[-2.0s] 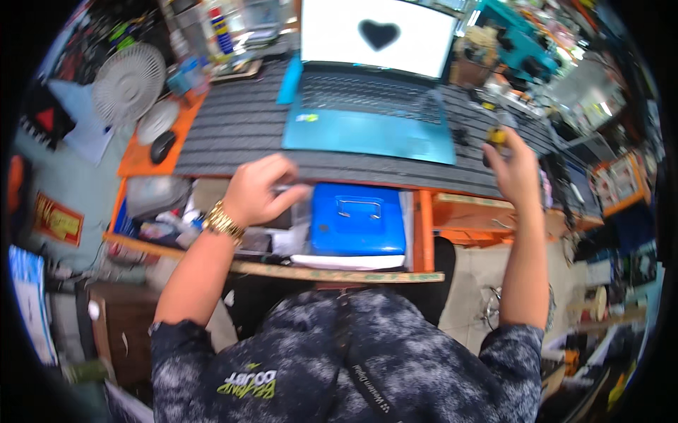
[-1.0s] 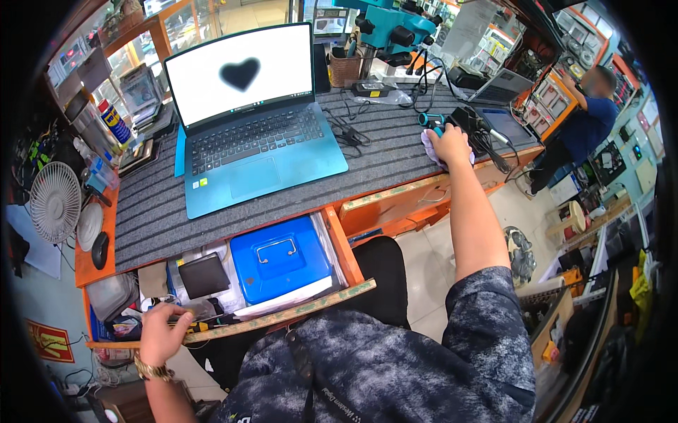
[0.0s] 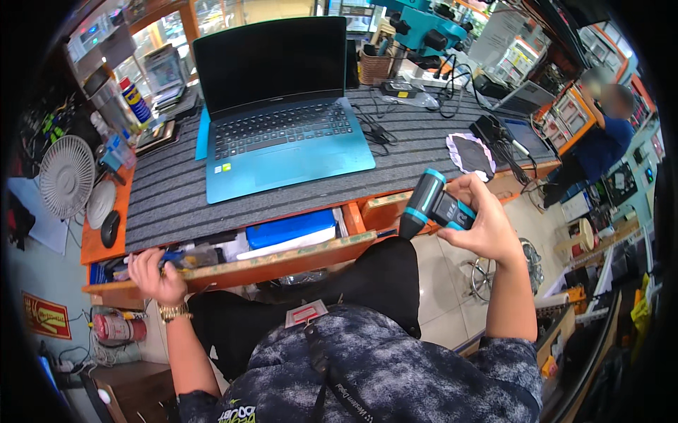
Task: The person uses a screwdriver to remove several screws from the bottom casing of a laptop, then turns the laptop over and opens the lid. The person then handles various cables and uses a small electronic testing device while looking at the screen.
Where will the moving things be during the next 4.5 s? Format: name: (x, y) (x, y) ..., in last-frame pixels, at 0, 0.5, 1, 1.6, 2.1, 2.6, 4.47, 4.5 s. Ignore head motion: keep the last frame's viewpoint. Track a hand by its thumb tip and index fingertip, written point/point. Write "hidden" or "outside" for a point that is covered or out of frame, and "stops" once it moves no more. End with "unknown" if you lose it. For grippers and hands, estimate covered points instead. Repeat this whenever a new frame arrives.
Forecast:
teal and black handheld air blower: (432, 204) (411, 244) (436, 240) (431, 227) (353, 228) (368, 217) (482, 232) (484, 231)
left hand: (168, 262)/(161, 253) (169, 224)/(164, 217) (258, 179)/(250, 156) (275, 181)/(269, 155) (290, 200)/(273, 174) (297, 197)/(273, 165) (238, 158)/(217, 146) (238, 158)/(217, 146)
right hand: (446, 229)/(452, 192) (428, 260)/(428, 220) (431, 266)/(440, 225) (430, 254)/(440, 216) (376, 248)/(388, 211) (391, 234)/(391, 197) (488, 255)/(503, 227) (489, 256)/(506, 227)

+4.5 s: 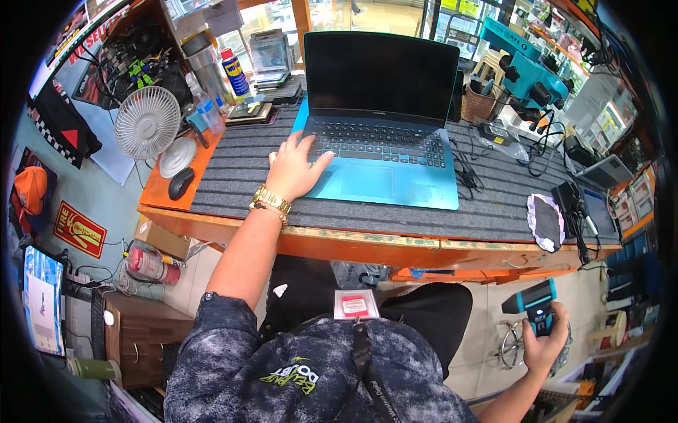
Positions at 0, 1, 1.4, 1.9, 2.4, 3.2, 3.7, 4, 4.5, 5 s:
teal and black handheld air blower: (535, 304) (523, 307) (516, 305) (518, 303) (462, 289) (509, 265) (474, 268) (515, 260) (508, 235) (552, 210)
left hand: (332, 158)/(313, 140) (306, 150)/(301, 137) (297, 149)/(294, 136) (297, 151)/(294, 136) (314, 153)/(306, 138) (240, 187)/(239, 174) (242, 194)/(238, 176) (243, 196)/(236, 177) (244, 201)/(238, 180) (241, 203)/(237, 181)
right hand: (529, 329)/(555, 306) (517, 323)/(532, 313) (508, 321)/(530, 302) (517, 314)/(531, 297) (467, 306)/(490, 284) (499, 288)/(520, 255) (467, 289)/(488, 260) (516, 283)/(534, 250) (496, 264)/(523, 224) (546, 227)/(562, 221)

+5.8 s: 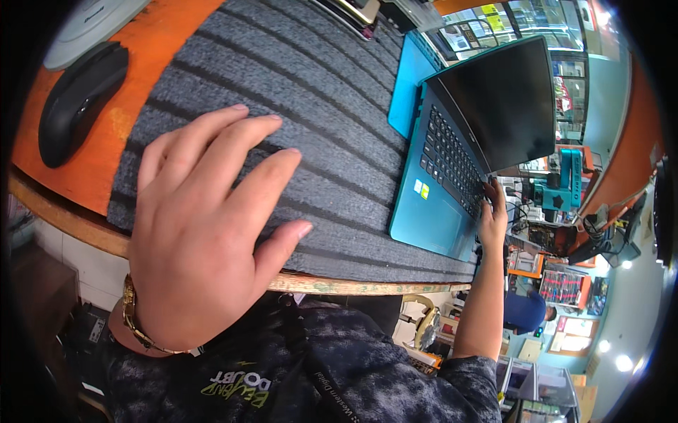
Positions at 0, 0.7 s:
right hand: (488, 202)/(497, 178) (479, 257)/(491, 240)

